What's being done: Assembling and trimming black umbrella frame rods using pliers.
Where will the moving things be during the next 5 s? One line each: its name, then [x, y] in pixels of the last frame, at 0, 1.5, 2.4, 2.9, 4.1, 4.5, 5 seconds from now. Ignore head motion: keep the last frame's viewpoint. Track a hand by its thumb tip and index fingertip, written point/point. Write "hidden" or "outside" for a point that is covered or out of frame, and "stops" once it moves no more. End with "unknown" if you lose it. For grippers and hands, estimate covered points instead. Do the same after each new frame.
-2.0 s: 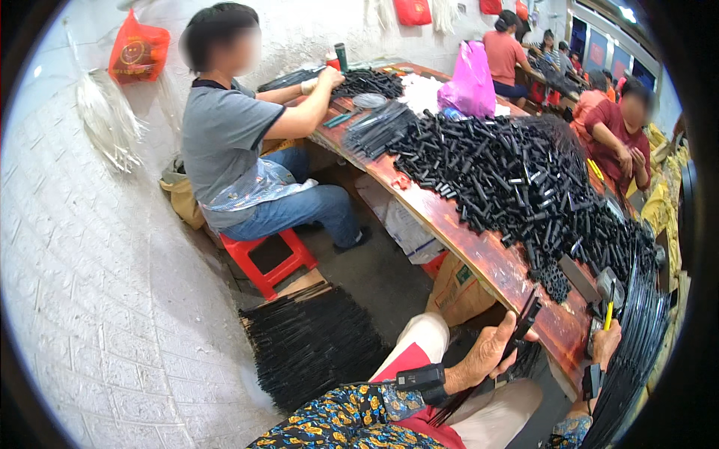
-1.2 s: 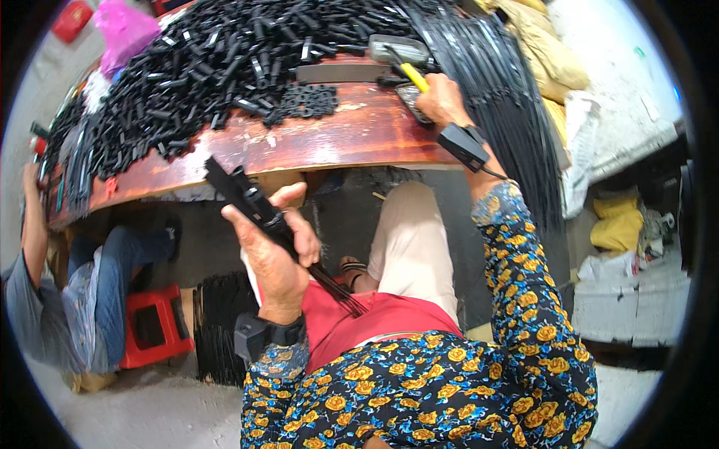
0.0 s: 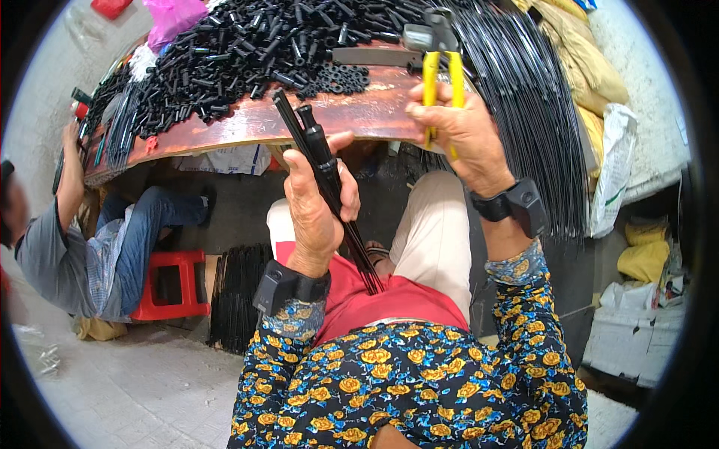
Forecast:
black umbrella frame rod bundle: [330, 191] [352, 200] [333, 204] [332, 205] [335, 204] [335, 203] [337, 188]
yellow-handled pliers: [443, 76] [411, 108] [409, 184] [395, 178] [403, 179] [389, 175] [393, 171]
left hand: [279, 157]/[350, 138] [299, 154]/[367, 148] [268, 166]/[360, 152] [272, 164]/[364, 157] [286, 161]/[369, 159] [276, 155]/[355, 147] [289, 147]/[364, 150]
right hand: [415, 109]/[412, 96] [379, 158]/[378, 145] [418, 200]/[431, 189] [425, 187]/[422, 159] [441, 181]/[447, 170] [428, 181]/[433, 170] [429, 178]/[433, 165]

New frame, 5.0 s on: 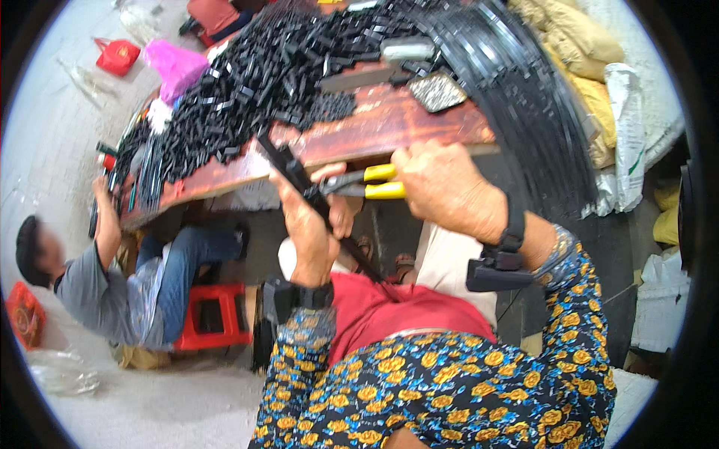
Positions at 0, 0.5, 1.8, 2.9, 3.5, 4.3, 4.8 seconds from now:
black umbrella frame rod bundle: [320, 209] [320, 235] [248, 235] [431, 214] [366, 212] [351, 187] [368, 180]
yellow-handled pliers: [368, 183] [403, 121] [400, 126] stops
left hand: [268, 181]/[342, 169] [278, 212]/[305, 160] [210, 162]/[214, 132] [336, 219]/[369, 222] [342, 179]/[338, 146] [327, 107]/[335, 89] [317, 86]/[331, 81]
right hand: [409, 182]/[409, 169] [410, 135]/[423, 122] unknown

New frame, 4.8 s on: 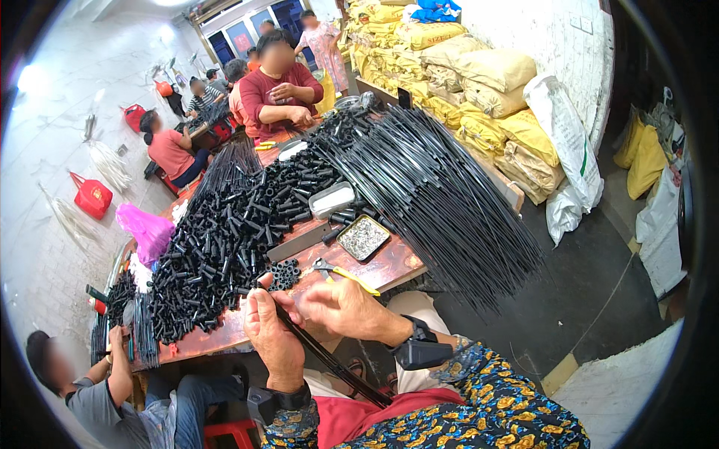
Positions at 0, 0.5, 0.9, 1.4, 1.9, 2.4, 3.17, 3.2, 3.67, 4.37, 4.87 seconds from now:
black umbrella frame rod bundle: [315, 350] [316, 350] [317, 350] [317, 355] [316, 354] [316, 353] [316, 361] [316, 361] [312, 357] [311, 363] [304, 372]
left hand: [258, 292]/[270, 278] [245, 294]/[269, 279] [251, 291]/[273, 290] [236, 300]/[244, 298] [238, 298]/[252, 292] [240, 295]/[262, 295] [239, 304]/[252, 302] [238, 303]/[251, 302] [232, 303]/[250, 306] [222, 308]/[246, 310] [222, 314]/[236, 317]
right hand: [303, 327]/[305, 319] [276, 313]/[273, 292] [269, 311]/[269, 295] [258, 318]/[263, 309] [254, 280]/[256, 297] [255, 280]/[262, 298] [253, 284]/[265, 304] [253, 285]/[266, 305] [248, 283]/[257, 303] [250, 295]/[258, 315] [241, 303]/[243, 319]

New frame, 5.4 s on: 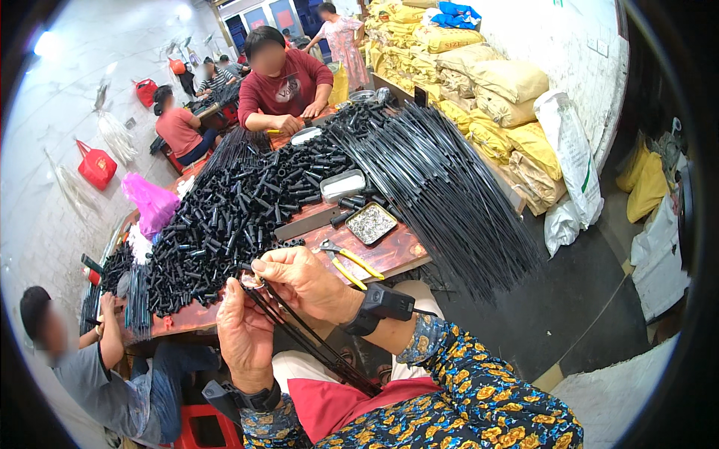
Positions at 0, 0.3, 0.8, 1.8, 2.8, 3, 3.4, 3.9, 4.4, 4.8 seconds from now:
right hand: [257, 261]/[259, 283] [261, 269]/[259, 288] [264, 295]/[272, 299] [264, 280]/[266, 293] [260, 269]/[258, 287] [262, 275]/[248, 283] [262, 274]/[253, 277] [260, 258]/[258, 274] [267, 254]/[263, 274] [264, 266]/[257, 272]

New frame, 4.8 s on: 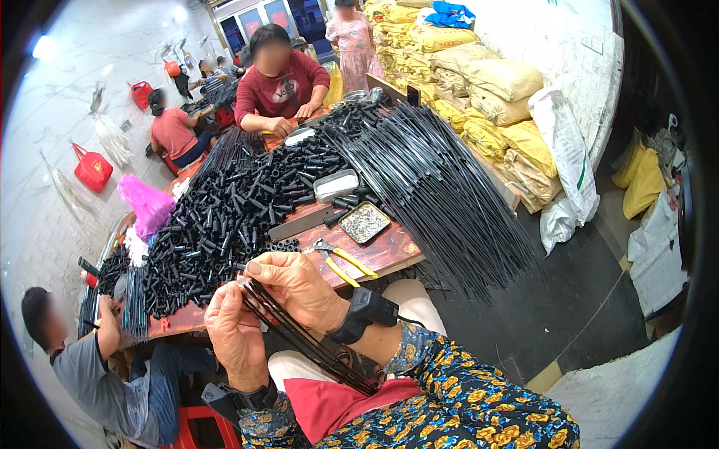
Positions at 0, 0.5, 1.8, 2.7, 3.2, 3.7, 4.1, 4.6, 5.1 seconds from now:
black umbrella frame rod bundle: [303, 340] [303, 339] [304, 344] [309, 343] [313, 341] [320, 335] [328, 330] stops
left hand: [229, 289]/[238, 286] [225, 289]/[236, 289] [217, 288]/[226, 290] [231, 286]/[237, 277] [226, 285]/[240, 275] [236, 280]/[238, 264] [246, 275]/[257, 267] [234, 270]/[254, 274] [240, 269]/[261, 269]
right hand: [258, 265]/[250, 271] [253, 264]/[251, 274] [249, 272]/[243, 287] [250, 297]/[252, 294] [245, 292]/[253, 300] [261, 282]/[275, 291] [267, 279]/[278, 290] [262, 285]/[281, 289] [263, 289]/[270, 287]

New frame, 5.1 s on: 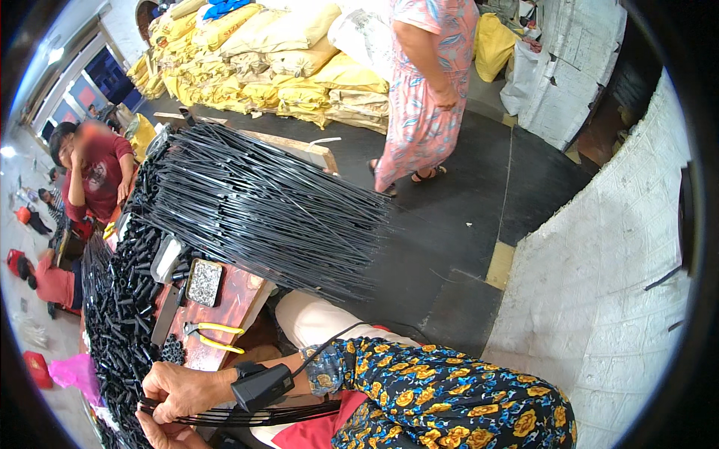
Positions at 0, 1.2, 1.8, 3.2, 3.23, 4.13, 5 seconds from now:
black umbrella frame rod bundle: [238, 418] [241, 424] [242, 424] [222, 415] [222, 414] [230, 415] [241, 416]
left hand: [138, 418]/[150, 405] [145, 428]/[146, 409] [141, 427]/[148, 410] [146, 411]/[152, 402] [146, 410]/[152, 401] [160, 425]/[150, 400] [163, 422]/[149, 406]

